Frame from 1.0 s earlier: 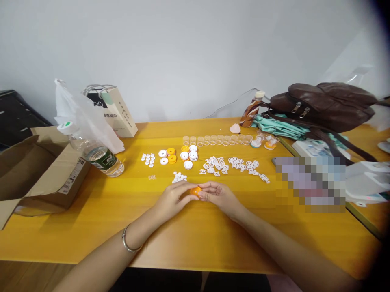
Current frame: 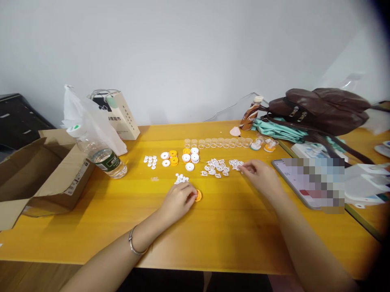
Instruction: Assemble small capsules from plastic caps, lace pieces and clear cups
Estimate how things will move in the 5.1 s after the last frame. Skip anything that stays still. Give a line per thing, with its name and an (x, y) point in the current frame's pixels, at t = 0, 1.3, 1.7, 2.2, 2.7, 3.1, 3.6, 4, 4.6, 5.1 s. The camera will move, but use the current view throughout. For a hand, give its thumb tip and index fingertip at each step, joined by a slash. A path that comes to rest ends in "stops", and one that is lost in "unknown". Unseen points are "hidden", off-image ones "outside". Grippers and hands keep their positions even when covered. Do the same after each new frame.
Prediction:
white patterned flat piece: hidden (234, 166) (198, 189) (190, 181) (196, 183) (198, 185) (199, 187) (198, 185) (201, 189) (202, 192)
white patterned flat piece: hidden hidden hidden hidden (215, 176) (214, 174) (214, 180) (212, 178) (209, 182) (204, 191)
left hand: (194, 195)/(197, 197) (199, 193)/(200, 190) (202, 190)/(202, 187) (192, 182)/(189, 175) (196, 188)/(195, 185) (196, 189)/(195, 183) (198, 191)/(197, 185) (197, 190)/(194, 188) (199, 192)/(197, 191) (200, 196)/(197, 195)
right hand: (237, 167)/(241, 170) (234, 172)/(237, 178) (202, 196)/(205, 201) (219, 176)/(218, 177) (215, 177)/(217, 178) (216, 175)/(217, 171) (213, 177)/(214, 175) (213, 178)/(212, 175) (209, 185)/(207, 179) (204, 195)/(201, 188)

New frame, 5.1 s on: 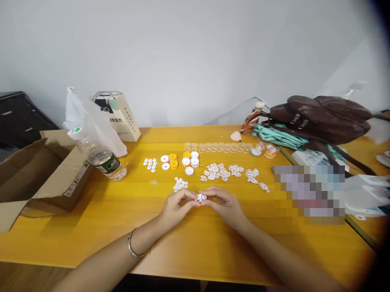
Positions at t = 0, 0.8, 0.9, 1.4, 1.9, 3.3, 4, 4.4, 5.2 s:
left hand: (198, 203)/(196, 201) (197, 203)/(199, 198) (196, 201)/(199, 198) (196, 200)/(198, 197) (195, 196)/(196, 194) (194, 198)/(196, 197) (196, 195)/(194, 195) (198, 196)/(195, 195) (198, 203)/(197, 193)
right hand: (202, 202)/(200, 194) (202, 201)/(205, 199) (202, 201)/(205, 198) (202, 200)/(206, 201) (204, 196)/(201, 186) (205, 199)/(202, 195) (204, 203)/(198, 199) (205, 203)/(199, 200) (207, 196)/(199, 190)

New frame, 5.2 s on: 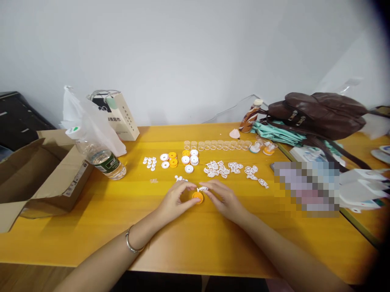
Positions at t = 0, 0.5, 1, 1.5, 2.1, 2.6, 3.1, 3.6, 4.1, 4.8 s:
orange plastic cap: (197, 197) (197, 196) (197, 197) (196, 197) (198, 194) (201, 189) (221, 195) (222, 197) (212, 196) (206, 201)
white patterned flat piece: (203, 189) (200, 196) (199, 196) (199, 194) (198, 192) (201, 187) (221, 192) (222, 194) (212, 192) (203, 196)
white patterned flat piece: (204, 189) (200, 196) hidden hidden (198, 192) (201, 187) (221, 192) (222, 194) (212, 192) hidden
clear plastic cup: (248, 144) (248, 144) (248, 144) (248, 144) (248, 144) (248, 144) (236, 153) (221, 163) (205, 173) (201, 195)
left hand: (199, 200)/(197, 190) (201, 204)/(199, 195) (201, 203)/(199, 195) (200, 202)/(199, 195) (199, 201)/(199, 189) (191, 181)/(189, 171) (242, 145)/(242, 139) (254, 142)/(256, 139) (202, 171)/(206, 161) (196, 197)/(197, 187)
right hand: (207, 193)/(199, 187) (204, 196)/(197, 195) (201, 197)/(196, 197) (200, 198)/(195, 198) (199, 204)/(197, 189) (201, 195)/(198, 184) (222, 206)/(213, 189) (223, 209)/(215, 191) (214, 207)/(208, 191) (204, 209)/(199, 199)

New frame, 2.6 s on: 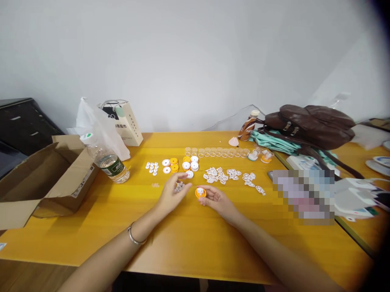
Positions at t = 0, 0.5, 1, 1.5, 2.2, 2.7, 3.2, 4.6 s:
orange plastic cap: (200, 194) (218, 199) (219, 201) (210, 200) (205, 205) (205, 205) (204, 205) (201, 205)
white patterned flat piece: (200, 191) (219, 196) (219, 198) (210, 196) (202, 201) (201, 200) (201, 198) (198, 198)
white patterned flat piece: (200, 191) (219, 196) (219, 198) (210, 196) hidden hidden hidden hidden
clear plastic cup: (246, 152) (234, 160) (220, 169) (204, 178) (200, 199) (199, 199) stops
left hand: (191, 186)/(189, 176) (239, 153)/(239, 147) (251, 150)/(253, 148) (201, 176)/(204, 167) (195, 201)/(197, 191) (199, 205)/(201, 195) (196, 196)/(201, 190) (200, 197)/(196, 192)
right hand: (200, 199)/(198, 189) (219, 209)/(211, 194) (220, 212)/(213, 196) (211, 211)/(206, 195) (203, 212)/(198, 203) (203, 214)/(198, 203) (205, 206)/(201, 207) (199, 206)/(197, 207)

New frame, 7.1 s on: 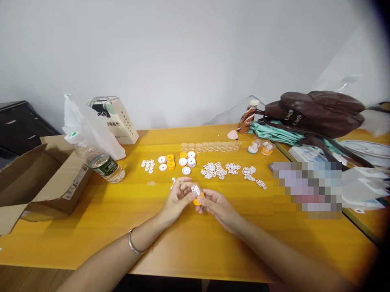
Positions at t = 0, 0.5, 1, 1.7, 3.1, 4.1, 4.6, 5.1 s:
left hand: (193, 191)/(192, 179) (192, 192)/(193, 179) (192, 191)/(197, 181) (194, 191)/(200, 185) (197, 196)/(196, 186) (198, 199)/(199, 188) (198, 200)/(200, 188) (197, 198)/(201, 185)
right hand: (198, 198)/(195, 198) (197, 200)/(195, 199) (197, 198)/(195, 199) (197, 199)/(195, 200) (201, 194)/(194, 193) (203, 192)/(195, 200) (202, 193)/(195, 200) (195, 199)/(195, 189)

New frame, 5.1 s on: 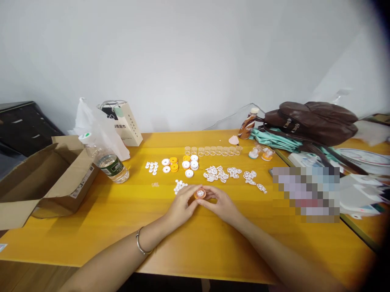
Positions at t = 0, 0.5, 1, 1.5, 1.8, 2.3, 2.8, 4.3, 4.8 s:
orange plastic cap: (200, 196) (200, 197) (257, 160) (260, 159) stops
clear plastic cup: (200, 193) (201, 195) (261, 157) stops
white round plastic cap: (166, 170) (166, 170) (166, 170) (166, 170) (166, 170) (166, 170) (166, 170) (204, 200) (202, 200)
small white plastic insert: hidden hidden hidden hidden hidden hidden (154, 166) (203, 208) hidden
left hand: (200, 200)/(204, 187) (202, 202)/(205, 188) (204, 209)/(204, 192) (204, 209)/(204, 191) (203, 208)/(205, 193) (150, 169)/(151, 167) (157, 170)/(159, 170) (194, 202)/(198, 204) (195, 203)/(197, 205)
right hand: (199, 201)/(198, 191) (201, 199)/(199, 194) (258, 159)/(265, 157) (259, 158)/(267, 154) (222, 176)/(224, 173) (206, 197)/(212, 203) (206, 197)/(213, 203) (208, 194)/(211, 199) (205, 205)/(203, 197)

